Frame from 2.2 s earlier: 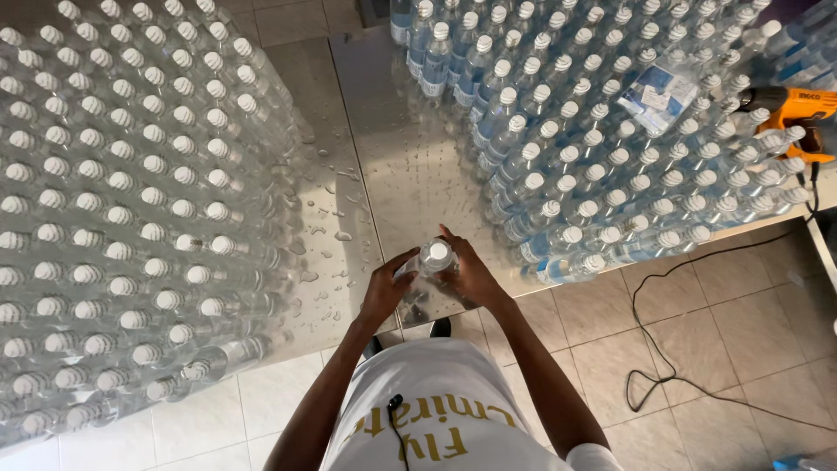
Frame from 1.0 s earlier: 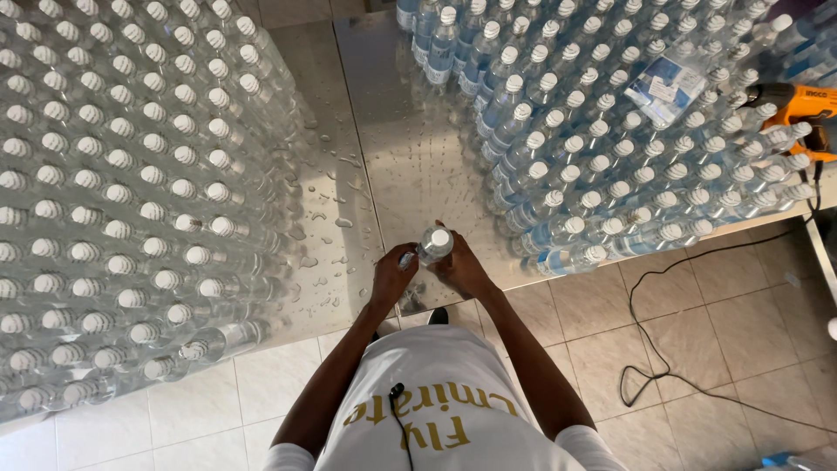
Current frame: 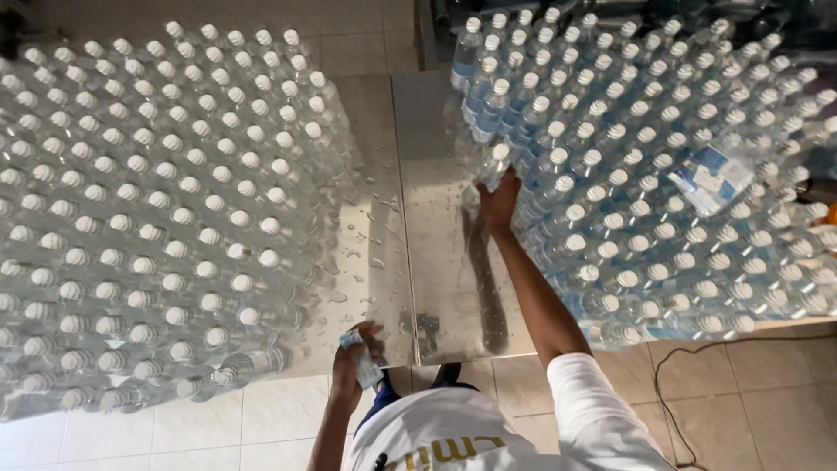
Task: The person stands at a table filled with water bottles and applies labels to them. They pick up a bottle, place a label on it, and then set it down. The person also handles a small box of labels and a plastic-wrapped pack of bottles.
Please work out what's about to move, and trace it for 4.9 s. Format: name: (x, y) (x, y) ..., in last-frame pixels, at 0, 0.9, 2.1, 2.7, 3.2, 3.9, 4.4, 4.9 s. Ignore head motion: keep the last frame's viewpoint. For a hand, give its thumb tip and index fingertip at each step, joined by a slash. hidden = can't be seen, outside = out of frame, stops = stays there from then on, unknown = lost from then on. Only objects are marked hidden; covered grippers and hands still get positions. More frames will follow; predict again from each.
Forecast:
clear water bottle with white cap: (493, 170) hidden (504, 136) stops
clear water bottle with white cap: hidden (310, 245) (453, 319) (453, 319) (453, 319) (453, 319) (459, 309) (461, 309)
small stack of blue and white labels: (360, 356) (316, 392) (404, 340) (415, 339) (422, 302) (420, 285) (420, 294) (422, 301)
blue and white sleeve label: hidden hidden (433, 336) (445, 347) (450, 314) (458, 292) (455, 298) (456, 308)
left hand: (368, 347)/(371, 325) (314, 373)/(323, 366) (422, 324)/(420, 326) (441, 348)/(441, 336) (452, 305)/(452, 301) (444, 281)/(444, 286) (447, 292)/(444, 282) (439, 298)/(445, 284)
right hand: (474, 180)/(513, 163) (325, 256)/(309, 228) (465, 340)/(474, 325) (455, 342)/(452, 330) (468, 328)/(462, 318) (479, 299)/(480, 300) (459, 331)/(465, 300) (456, 324)/(473, 268)

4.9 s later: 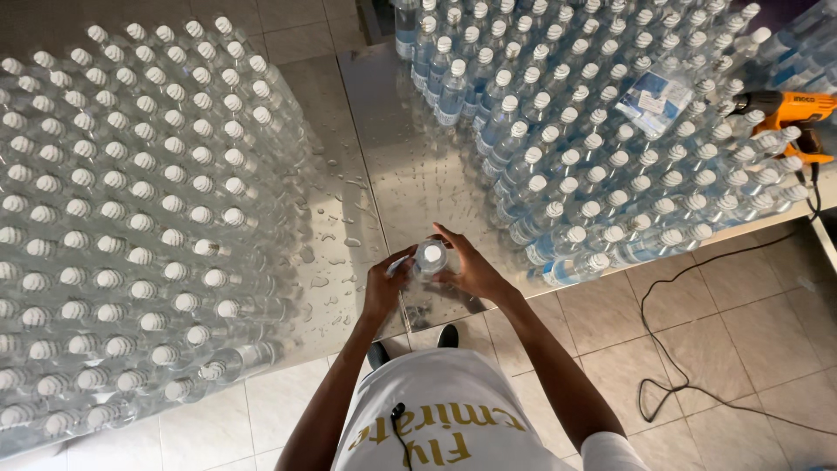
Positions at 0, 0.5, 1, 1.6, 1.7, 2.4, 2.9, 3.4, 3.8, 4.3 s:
clear water bottle with white cap: (430, 260) (430, 264) (428, 265) (430, 264) (431, 264) (430, 263) (431, 264) (451, 166) (461, 110) (461, 110)
small stack of blue and white labels: (396, 266) (392, 279) (406, 278) (405, 284) (406, 285) (407, 284) (407, 283) (355, 322) (331, 365) (330, 361)
blue and white sleeve label: (429, 266) (426, 272) (427, 274) (432, 272) (433, 272) (432, 270) (434, 269) (448, 173) hidden hidden
left hand: (412, 259)/(416, 245) (408, 280)/(406, 266) (423, 277)/(414, 260) (420, 278)/(415, 271) (419, 278)/(415, 273) (417, 279)/(413, 272) (417, 280)/(412, 267) (357, 311)/(359, 301) (327, 345)/(336, 335) (329, 344)/(337, 334)
right hand: (432, 280)/(438, 223) (421, 285)/(428, 235) (433, 278)/(429, 229) (429, 284)/(427, 235) (430, 283)/(427, 236) (425, 284)/(426, 238) (420, 287)/(430, 236) (432, 177)/(466, 150) (389, 211)/(386, 183) (256, 251)/(267, 223)

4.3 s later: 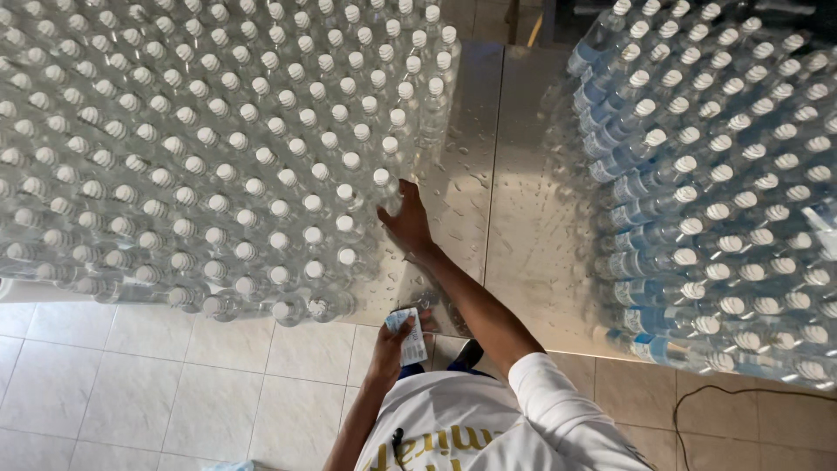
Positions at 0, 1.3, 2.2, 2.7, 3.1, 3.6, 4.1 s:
clear water bottle with white cap: (388, 195) (547, 281) stops
small stack of blue and white labels: (407, 335) (492, 301) (500, 296) (508, 303) (520, 256) (511, 251) (506, 265)
blue and white sleeve label: hidden hidden (533, 310) (542, 319) (565, 275) (545, 268) (542, 283)
left hand: (412, 319)/(421, 313) (486, 281)/(502, 290) (515, 298)/(523, 279) (533, 319)/(534, 312) (545, 261)/(545, 259) (534, 253)/(535, 250) (527, 263)/(538, 255)
right hand: (378, 206)/(397, 184) (520, 306)/(525, 295) (550, 320)/(554, 322) (566, 326)/(560, 319) (585, 285)/(587, 280) (569, 280)/(569, 280) (543, 310)/(561, 245)

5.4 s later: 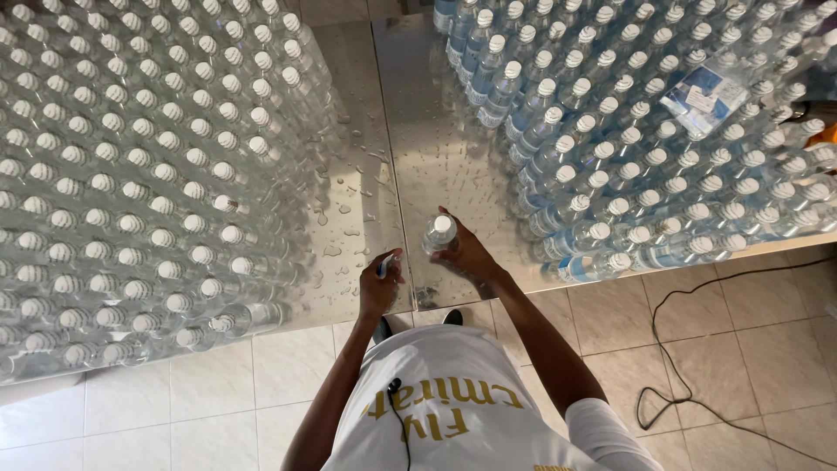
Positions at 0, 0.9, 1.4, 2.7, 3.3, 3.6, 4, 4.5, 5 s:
clear water bottle with white cap: (438, 237) (443, 232) (441, 229) (506, 124) stops
clear water bottle with white cap: hidden hidden hidden hidden (300, 179) (397, 227) (430, 245) stops
small stack of blue and white labels: (385, 266) (418, 248) (415, 246) (344, 310) (332, 322) (354, 301) (393, 282) (409, 285) (397, 281)
blue and white sleeve label: (435, 245) (440, 243) (438, 238) (499, 139) stops
left hand: (395, 267)/(399, 251) (427, 241)/(427, 235) (423, 239)/(424, 231) (344, 297)/(352, 286) (333, 305)/(341, 299) (357, 281)/(365, 284) (394, 260)/(403, 264) (389, 258)/(420, 258) (418, 276)/(422, 274)
right hand: (425, 261)/(439, 209) (439, 253)/(451, 200) (441, 251)/(448, 210) (376, 236)/(369, 214) (306, 198)/(321, 171) (394, 241)/(416, 218) (431, 264)/(456, 237) (421, 278)/(428, 267) (437, 270)/(430, 263)

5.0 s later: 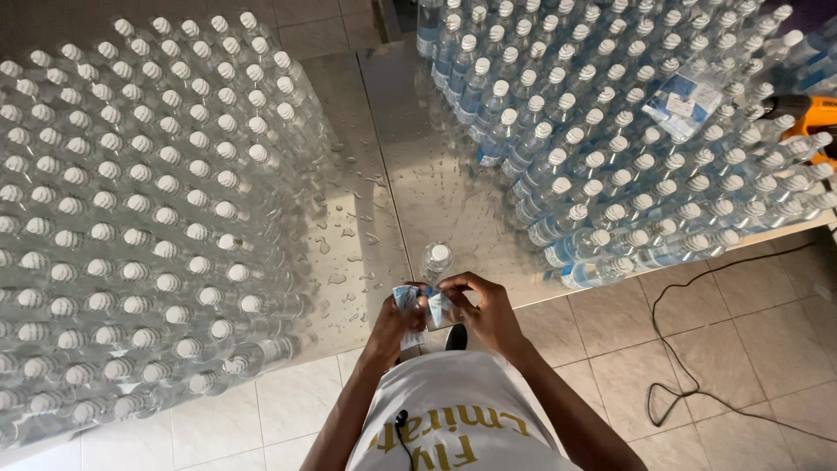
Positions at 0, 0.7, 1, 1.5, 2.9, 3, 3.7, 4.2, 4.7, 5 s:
clear water bottle with white cap: (435, 263) (435, 263) (435, 263) (438, 258) (436, 263) (436, 262) (436, 262) (436, 263) (489, 188) (500, 168)
small stack of blue and white labels: (407, 305) (399, 235) (401, 249) (406, 259) (414, 275) (411, 278) (410, 280) (410, 280) (387, 290) (359, 316)
blue and white sleeve label: (438, 307) (438, 231) (436, 252) (435, 265) (433, 271) (433, 270) (434, 271) (435, 271) (482, 199) (491, 180)
left hand: (427, 298)/(430, 295) (423, 230)/(420, 221) (427, 244)/(425, 234) (418, 251)/(425, 240) (429, 278)/(421, 261) (429, 278)/(422, 262) (421, 278)/(418, 268) (420, 275)/(416, 264) (399, 285)/(397, 275) (367, 312)/(371, 298)
right hand: (446, 291)/(439, 284) (460, 230)/(461, 232) (455, 256)/(455, 252) (442, 276)/(440, 222) (429, 284)/(433, 237) (429, 284)/(433, 238) (427, 284)/(430, 238) (427, 278)/(438, 243) (472, 208)/(513, 188) (419, 268)/(418, 246)

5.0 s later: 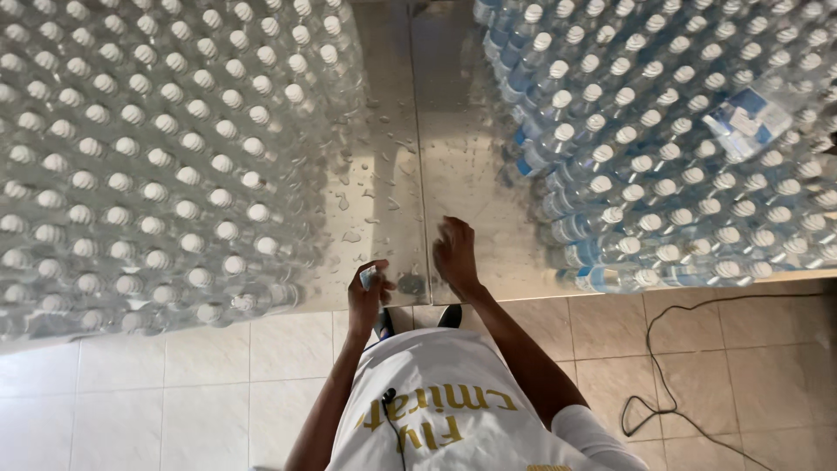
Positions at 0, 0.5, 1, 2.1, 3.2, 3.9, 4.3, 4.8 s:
clear water bottle with white cap: hidden (294, 254) (433, 237) (474, 238) (474, 238) (475, 231) (472, 237) (468, 237)
small stack of blue and white labels: (370, 277) (332, 331) (378, 294) (424, 267) (441, 206) (443, 219) (412, 239) (389, 266)
blue and white sleeve label: hidden hidden hidden (450, 282) (477, 219) (468, 238) (466, 245) (461, 245)
left hand: (378, 275)/(384, 263) (327, 306)/(336, 294) (376, 266)/(388, 267) (439, 266)/(445, 260) (464, 204)/(463, 198) (459, 219)/(466, 208) (422, 240)/(431, 231) (398, 264)/(407, 256)
right hand: (439, 242)/(442, 218) (297, 273)/(299, 237) (418, 252)/(440, 228) (456, 278)/(458, 262) (499, 221)/(502, 220) (470, 252)/(480, 197) (461, 257)/(477, 203) (458, 255)/(472, 208)

